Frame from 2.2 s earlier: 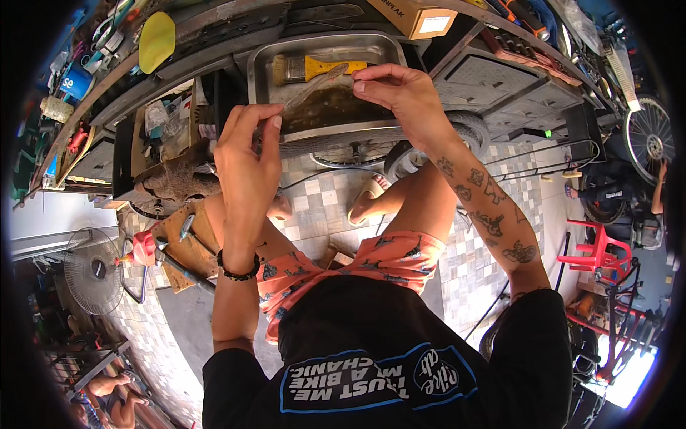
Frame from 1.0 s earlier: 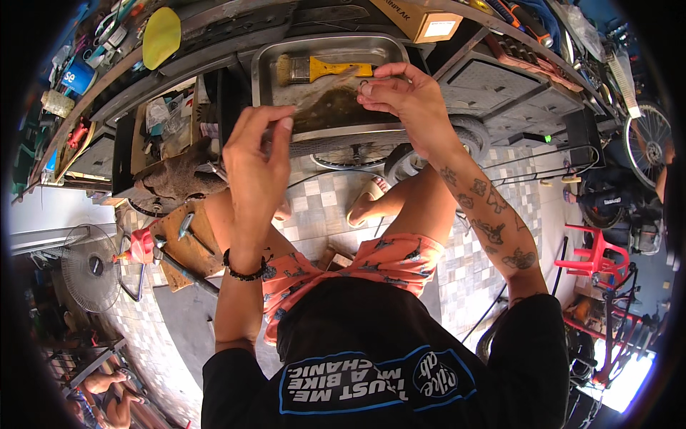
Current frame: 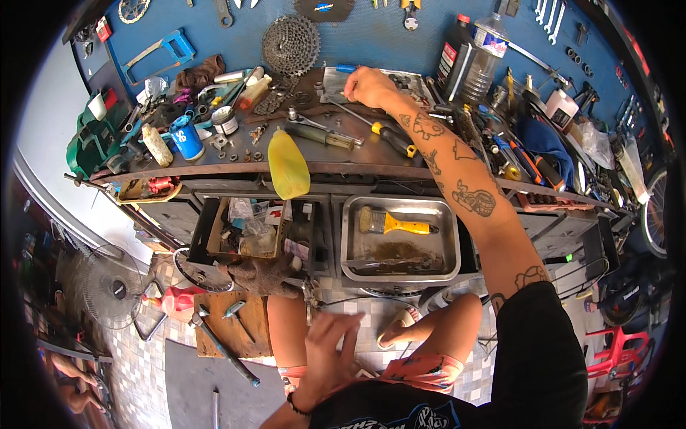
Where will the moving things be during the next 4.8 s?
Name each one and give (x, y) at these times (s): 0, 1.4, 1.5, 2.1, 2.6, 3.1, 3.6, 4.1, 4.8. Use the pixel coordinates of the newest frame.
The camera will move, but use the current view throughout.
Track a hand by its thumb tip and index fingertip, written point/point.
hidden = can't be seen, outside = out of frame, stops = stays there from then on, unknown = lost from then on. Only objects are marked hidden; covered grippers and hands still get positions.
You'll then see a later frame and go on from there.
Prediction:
blue cloth: (546, 143) (531, 135) (542, 128) (401, 248) (534, 240) (555, 153) stops
left hand: (355, 326)/(360, 316) (319, 332)/(320, 325) (319, 323)/(320, 314) (441, 253)/(403, 212) (448, 348)/(466, 298) (314, 197)/(302, 147) (287, 125)/(306, 112) (231, 146)/(250, 123) (372, 276)/(374, 263)
right hand: (349, 97)/(347, 94) (533, 130)/(548, 127) (552, 113)/(564, 117) (482, 255)/(411, 215) (580, 218)/(586, 202) (497, 128)/(501, 113) (339, 124)/(332, 118) (373, 89)/(367, 84) (354, 102)/(351, 101)

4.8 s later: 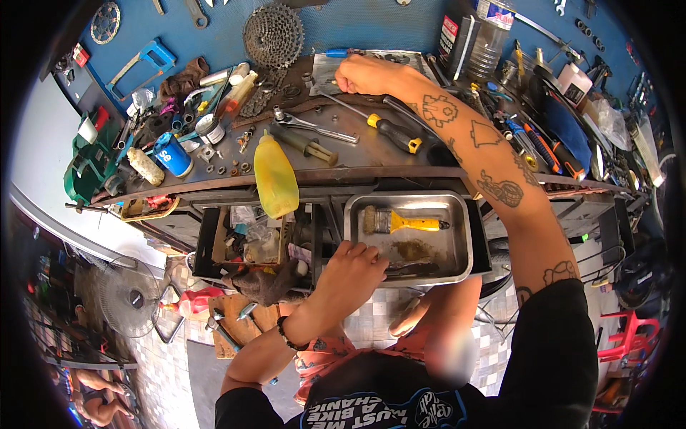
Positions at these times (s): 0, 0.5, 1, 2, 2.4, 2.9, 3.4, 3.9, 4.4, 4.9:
clear plastic toothbrush: (394, 265) (382, 265) (402, 247) (409, 252) (398, 251) (393, 256) (405, 259) (394, 253) (409, 267) (389, 281)
small metal nut: hidden (382, 58) (423, 232) (432, 235) (431, 239) (426, 237) (426, 234) (432, 232) (429, 238) (433, 244)
left hand: (380, 277)/(382, 264) (361, 260)/(365, 255) (363, 258)/(372, 248) (373, 260)/(381, 251) (358, 256)/(366, 247) (357, 259)/(364, 249) (370, 259)/(377, 249) (355, 254)/(363, 245) (368, 261)/(377, 251) (363, 269)/(371, 262)
right hand: (349, 89)/(346, 88) (372, 71)/(370, 66) (427, 238)/(426, 220) (435, 238)/(438, 223) (435, 243)/(430, 233) (436, 237)/(430, 229) (432, 237)/(433, 224) (437, 237)/(434, 226) (430, 243)/(434, 228) (440, 245)/(433, 237)

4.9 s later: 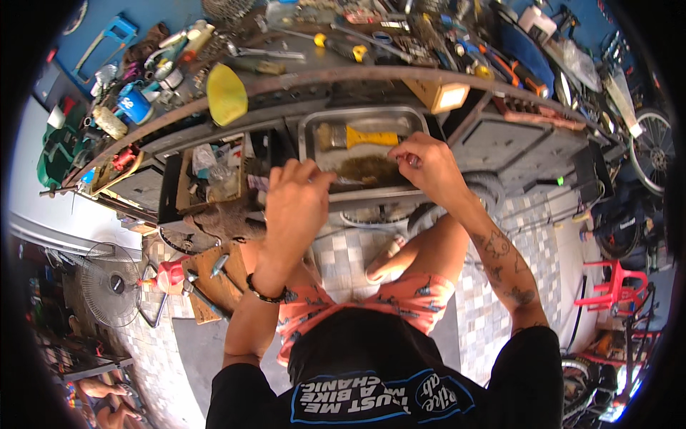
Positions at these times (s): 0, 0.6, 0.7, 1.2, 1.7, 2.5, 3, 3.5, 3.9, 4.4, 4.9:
clear plastic toothbrush: (345, 181) (308, 184) (308, 184) (308, 184) (357, 183) (374, 176) (374, 174) (376, 178) (375, 176) (373, 174) (382, 174)
left hand: (323, 187)/(330, 178) (263, 253)/(260, 238) (252, 270)/(248, 257) (265, 259)/(260, 244) (342, 182)/(346, 174) (367, 190)/(371, 180) (369, 190)/(370, 185) stops
right hand: (401, 158)/(392, 150) (295, 22)/(293, 19) (304, 16)/(303, 11) (313, 8)/(320, 1) (421, 126)/(421, 117) (409, 160)/(420, 169) (405, 150)/(420, 166) (405, 156)/(417, 165) (405, 169)/(412, 164) (401, 164)/(413, 166) (403, 155)/(418, 169)

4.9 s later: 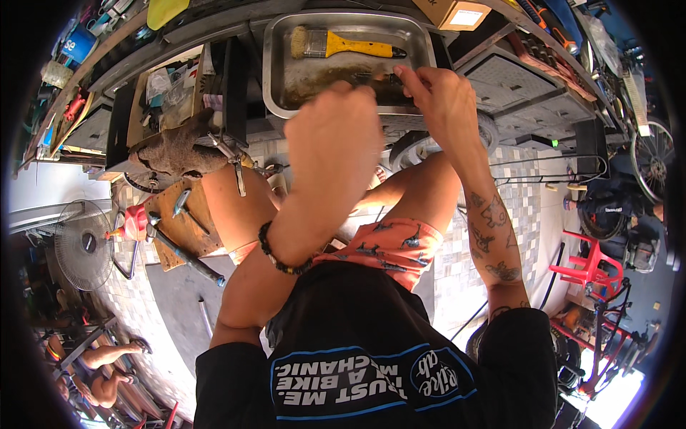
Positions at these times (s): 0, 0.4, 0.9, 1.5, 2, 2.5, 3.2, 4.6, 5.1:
clear plastic toothbrush: (373, 82) (351, 83) (352, 84) (376, 87) (376, 91) (376, 90) (376, 88) (374, 96) (375, 88)
left hand: (355, 107)/(355, 103) (354, 108)/(352, 106) (357, 114)/(355, 112) (359, 109)/(356, 107) (354, 110)/(351, 113) (356, 107)/(355, 100) (360, 113)/(363, 104) (361, 119)/(362, 103) (368, 121)/(367, 98)
right hand: (398, 70)/(415, 91) (399, 70)/(417, 93) (399, 68)/(414, 97) (395, 67)/(415, 99) (395, 83)/(407, 83) (397, 89)/(407, 81) (395, 96)/(402, 80) (394, 87)/(404, 83) (393, 81)/(400, 79)

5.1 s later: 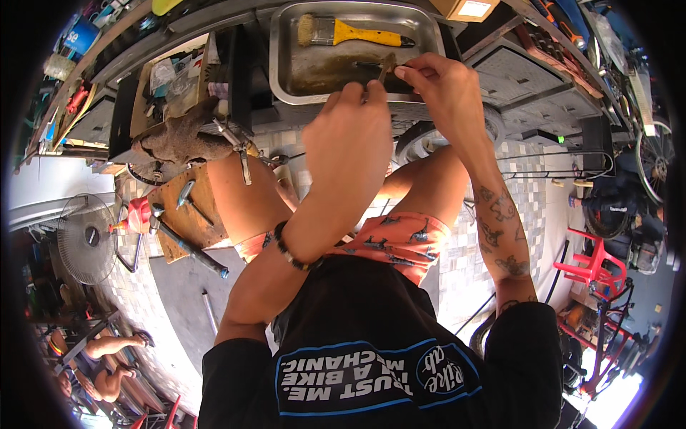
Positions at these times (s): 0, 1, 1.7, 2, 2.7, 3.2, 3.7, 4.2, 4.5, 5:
clear plastic toothbrush: (383, 75) (363, 70) (387, 68) (372, 58) (343, 40) (336, 41) (331, 41) (336, 46) (326, 44) (329, 43)
black metal pedal spindle: (384, 68) (385, 66) (383, 63) (392, 66) (373, 62) (372, 64) (365, 62) stops
left hand: (376, 108)/(375, 86) (347, 105)/(347, 97) (375, 103)/(375, 82) (362, 89)/(367, 70) (317, 31)/(324, 24) (310, 33)/(318, 24) (313, 33)/(320, 24) (309, 34)/(318, 29) (304, 36)/(311, 30) (306, 34)/(312, 29)
right hand: (400, 70)/(408, 68) (402, 68)/(410, 67) (401, 66)/(412, 68) (404, 66)/(410, 63) (388, 43)/(378, 34) (389, 44)/(376, 33) (378, 45)/(370, 39) (378, 46)/(370, 40) (374, 45)/(363, 38) (378, 48)/(370, 42)

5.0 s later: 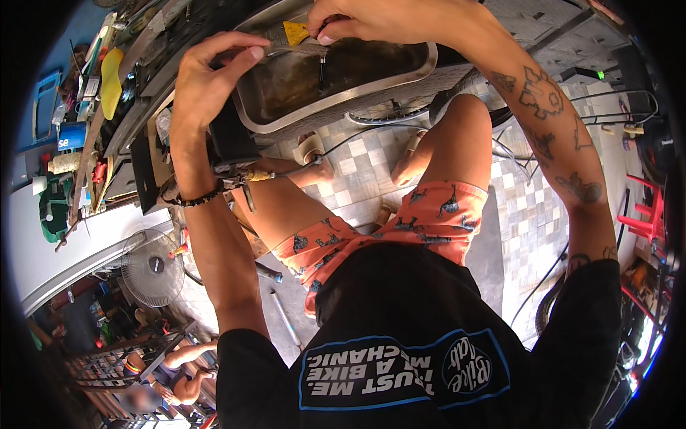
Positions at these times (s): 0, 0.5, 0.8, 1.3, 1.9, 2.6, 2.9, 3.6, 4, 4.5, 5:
clear plastic toothbrush: (287, 48) (289, 50) (288, 49) (288, 49) (277, 72) (297, 50) (275, 58) (293, 48) stops
left hand: (259, 51)/(263, 42) (258, 52)/(264, 43) (261, 52)/(266, 43) (257, 51)/(261, 43) (248, 68)/(254, 59) (262, 51)/(267, 38) (252, 57)/(257, 48) (269, 48)/(273, 40) (259, 47)/(262, 39) (269, 51)/(272, 42) (258, 48)/(262, 40)
right hand: (328, 37)/(322, 31) (325, 37)/(327, 30) (328, 40)/(327, 33) (331, 39)/(323, 35) (347, 37)/(323, 31) (341, 40)/(318, 35) (351, 40)/(328, 33) (342, 40)/(330, 36) (343, 37)/(336, 37) (327, 40)/(323, 38) (324, 45)/(322, 43)

